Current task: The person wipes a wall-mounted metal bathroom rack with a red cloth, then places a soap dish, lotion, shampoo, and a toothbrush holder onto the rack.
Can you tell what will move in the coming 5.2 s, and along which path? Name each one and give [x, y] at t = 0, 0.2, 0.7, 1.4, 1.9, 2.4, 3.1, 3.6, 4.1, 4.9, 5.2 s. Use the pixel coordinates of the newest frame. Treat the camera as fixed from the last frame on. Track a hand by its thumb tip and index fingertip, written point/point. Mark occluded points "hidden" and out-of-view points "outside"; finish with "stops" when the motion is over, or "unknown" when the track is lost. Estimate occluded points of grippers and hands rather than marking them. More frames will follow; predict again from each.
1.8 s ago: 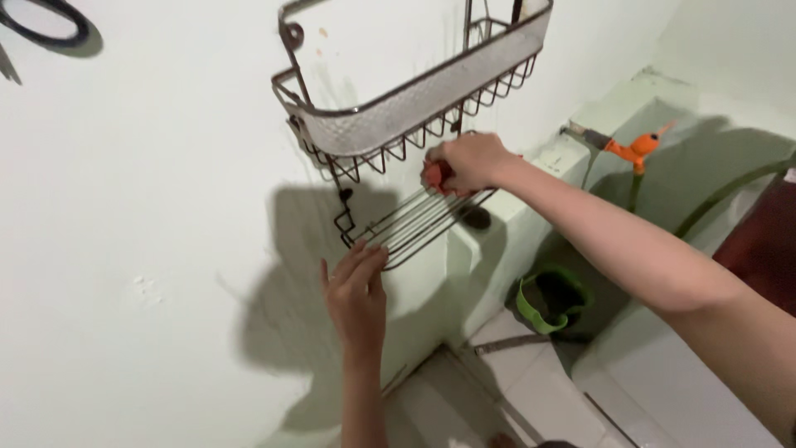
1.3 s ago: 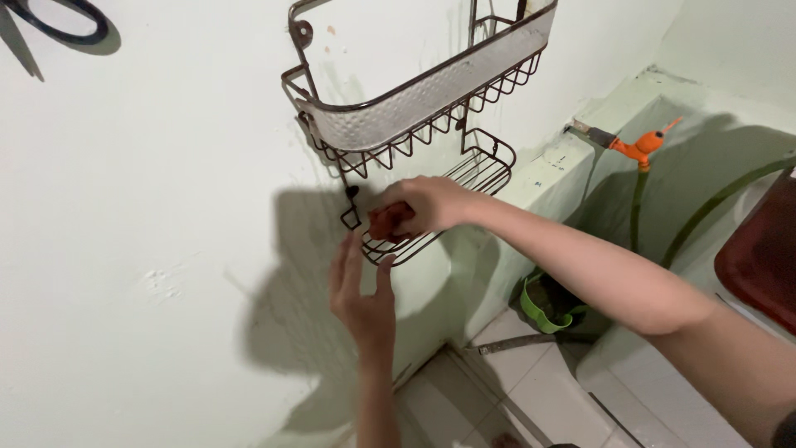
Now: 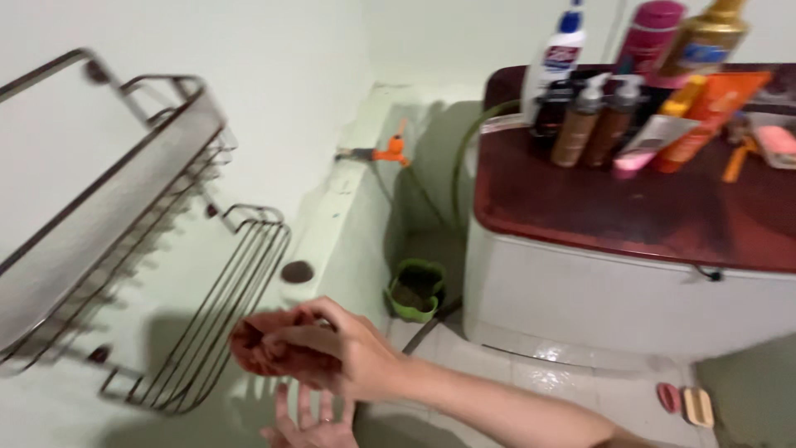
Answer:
red cloth: [280, 345] [412, 373] [730, 389] outside outside outside outside outside outside hidden hidden
clear soap dish with pink soap: [775, 139] [775, 139] [775, 139] [775, 139] [775, 139] [775, 139] [788, 154] outside outside [494, 299] [362, 329]
yellow clothespin: hidden outside outside outside outside outside outside outside outside [530, 318] [397, 340]
left hand: [270, 395]/[287, 376] [377, 353]/[388, 335] [696, 379]/[673, 355] outside outside outside/[795, 182] [779, 176]/[750, 164] outside/[786, 169] outside [502, 354]/[479, 335] [372, 387]/[347, 374]
right hand: [293, 367]/[278, 337] [416, 400]/[409, 339] [763, 393]/[742, 350] outside outside outside outside outside outside [546, 296]/[533, 292] [416, 310]/[401, 305]

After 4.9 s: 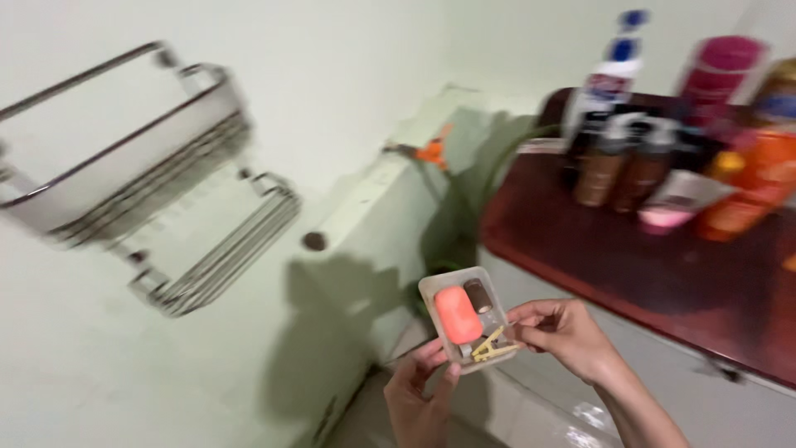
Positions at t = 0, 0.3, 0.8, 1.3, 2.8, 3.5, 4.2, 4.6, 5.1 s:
clear soap dish with pink soap: [468, 319] [328, 307] [191, 251] [197, 245] [207, 250] [197, 261] [191, 266] stops
yellow clothespin: [490, 346] [342, 324] [211, 256] [213, 241] [213, 229] [202, 242] [206, 246] [211, 224] [285, 220]
left hand: [454, 370]/[441, 346] [326, 354]/[314, 338] [191, 292]/[191, 289] [192, 271]/[189, 275] [174, 285]/[169, 277] [179, 282]/[180, 282] [179, 286]/[172, 291] [177, 294]/[168, 300] [267, 286]/[264, 285]
right hand: [516, 332]/[508, 324] [388, 304]/[379, 297] [245, 241]/[246, 241] [241, 226]/[244, 229] [233, 228]/[227, 229] [239, 234]/[240, 234] [211, 255]/[212, 243] [210, 221]/[217, 220] [324, 217]/[317, 210]

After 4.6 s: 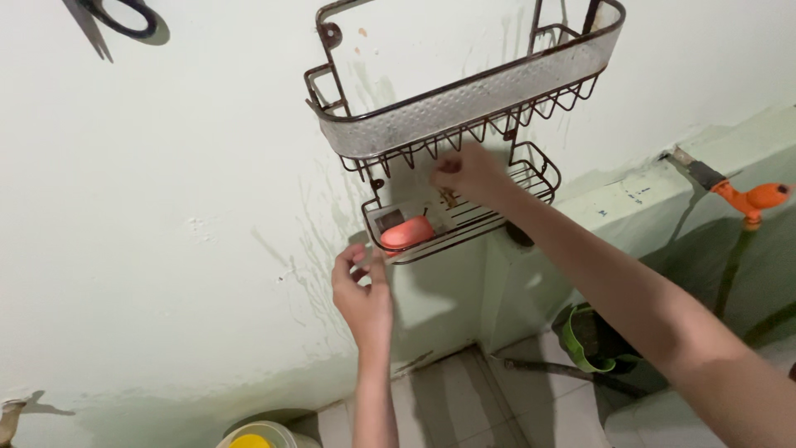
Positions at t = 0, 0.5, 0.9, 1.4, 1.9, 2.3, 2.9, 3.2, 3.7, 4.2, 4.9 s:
yellow clothespin: [448, 195] [534, 238] [488, 246] [483, 230] [480, 225] [465, 240] stops
left hand: [377, 250]/[362, 247] [454, 283]/[447, 276] [459, 252]/[460, 245] [455, 241]/[459, 239] [455, 243]/[457, 237] [453, 299]/[450, 299] [630, 405]/[640, 410] outside outside outside outside
right hand: [435, 180]/[440, 180] [562, 246]/[551, 228] [503, 267]/[497, 252] [487, 257]/[483, 237] [493, 254]/[478, 237] [511, 310]/[504, 313] outside outside outside outside unknown

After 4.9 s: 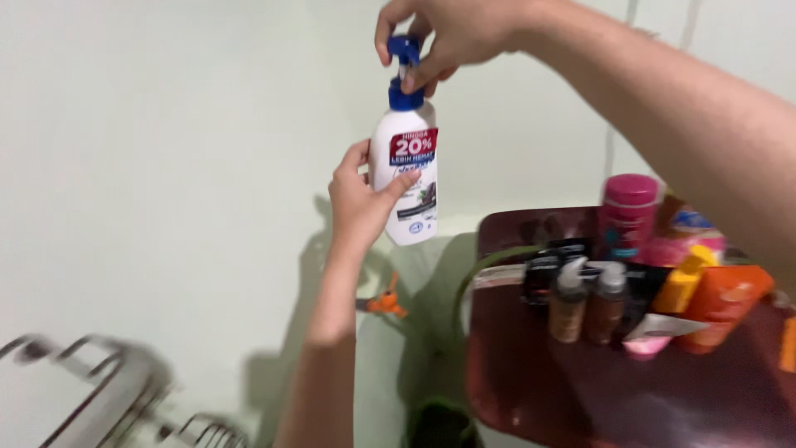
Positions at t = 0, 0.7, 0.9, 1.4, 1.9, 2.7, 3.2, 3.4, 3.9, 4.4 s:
white lotion bottle with blue pump: [408, 168] outside outside outside outside outside stops
magenta shampoo bottle: [626, 219] [626, 219] [626, 219] [626, 219] [626, 219] [626, 219] [626, 219] [626, 219] [646, 226] [666, 138]
left hand: [415, 175]/[381, 146] outside outside outside outside outside [464, 253]/[463, 247] [533, 235]/[530, 234] [571, 233]/[567, 229] [600, 222]/[577, 201]
right hand: [405, 87]/[391, 63] outside outside outside outside [154, 358]/[132, 299] [596, 196]/[570, 147] [642, 221]/[610, 168] [651, 230]/[623, 190] [673, 131]/[648, 68]

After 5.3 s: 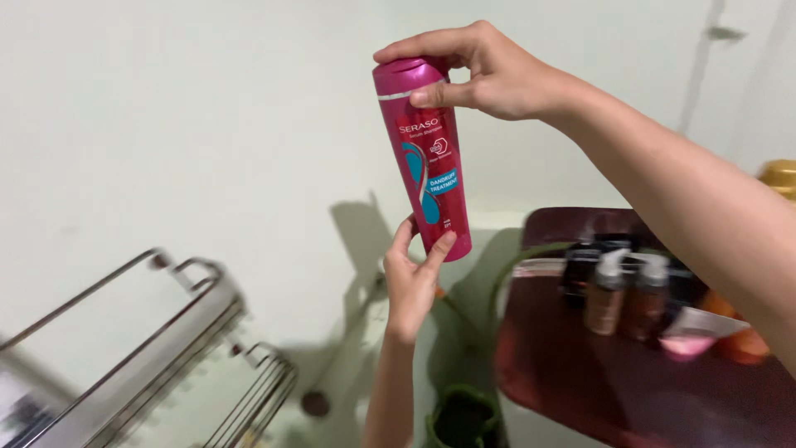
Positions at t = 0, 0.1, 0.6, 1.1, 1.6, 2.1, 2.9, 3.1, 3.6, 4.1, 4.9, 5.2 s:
white lotion bottle with blue pump: [19, 398] [19, 398] [19, 398] outside outside outside outside stops
magenta shampoo bottle: [425, 159] [378, 167] [87, 221] outside outside [29, 331] [50, 310] stops
left hand: [451, 230]/[433, 211] [413, 239]/[395, 220] [72, 356]/[29, 338] outside outside outside outside outside [176, 354]/[166, 354] [465, 351]/[456, 344] [86, 427]/[18, 415] outside
right hand: [408, 101]/[376, 55] [360, 112]/[325, 66] [54, 152]/[46, 117] outside outside outside [9, 295]/[41, 218] [46, 283]/[75, 218] [220, 281]/[220, 231] [489, 351]/[486, 330] [329, 338]/[308, 285] [52, 333]/[59, 232]

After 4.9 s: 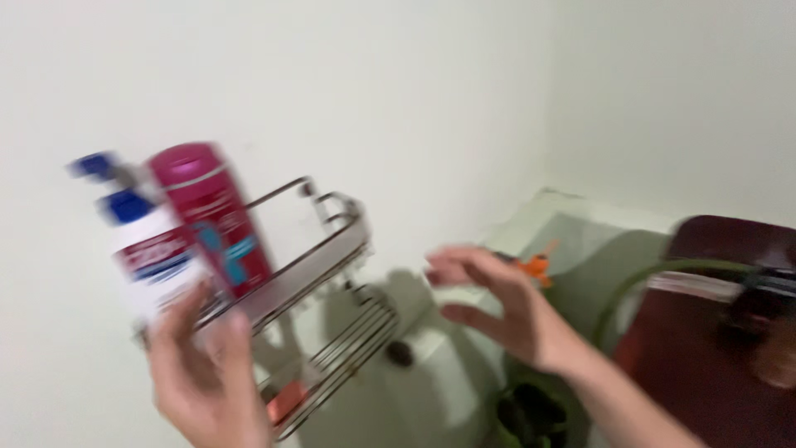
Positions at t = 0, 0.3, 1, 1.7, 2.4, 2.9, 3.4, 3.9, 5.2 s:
white lotion bottle with blue pump: [159, 264] [159, 264] [159, 289] [265, 205] [305, 205] stops
magenta shampoo bottle: [214, 221] [214, 221] [234, 225] [388, 89] [413, 117] [359, 113] [309, 135] [234, 165] [225, 227]
left hand: [243, 329]/[198, 305] [162, 286]/[60, 268] [164, 294]/[123, 288] [269, 207]/[235, 192] [315, 209]/[285, 193] [278, 186]/[259, 180] [311, 216]/[295, 197] [251, 242]/[227, 214] [235, 257]/[175, 238]
right hand: [445, 311]/[431, 256] [222, 246]/[235, 163] [200, 244]/[209, 187] [374, 85]/[401, 32] [390, 129]/[405, 71] [339, 112]/[352, 46] [285, 144]/[286, 75] [196, 181]/[205, 85] [218, 247]/[217, 145]

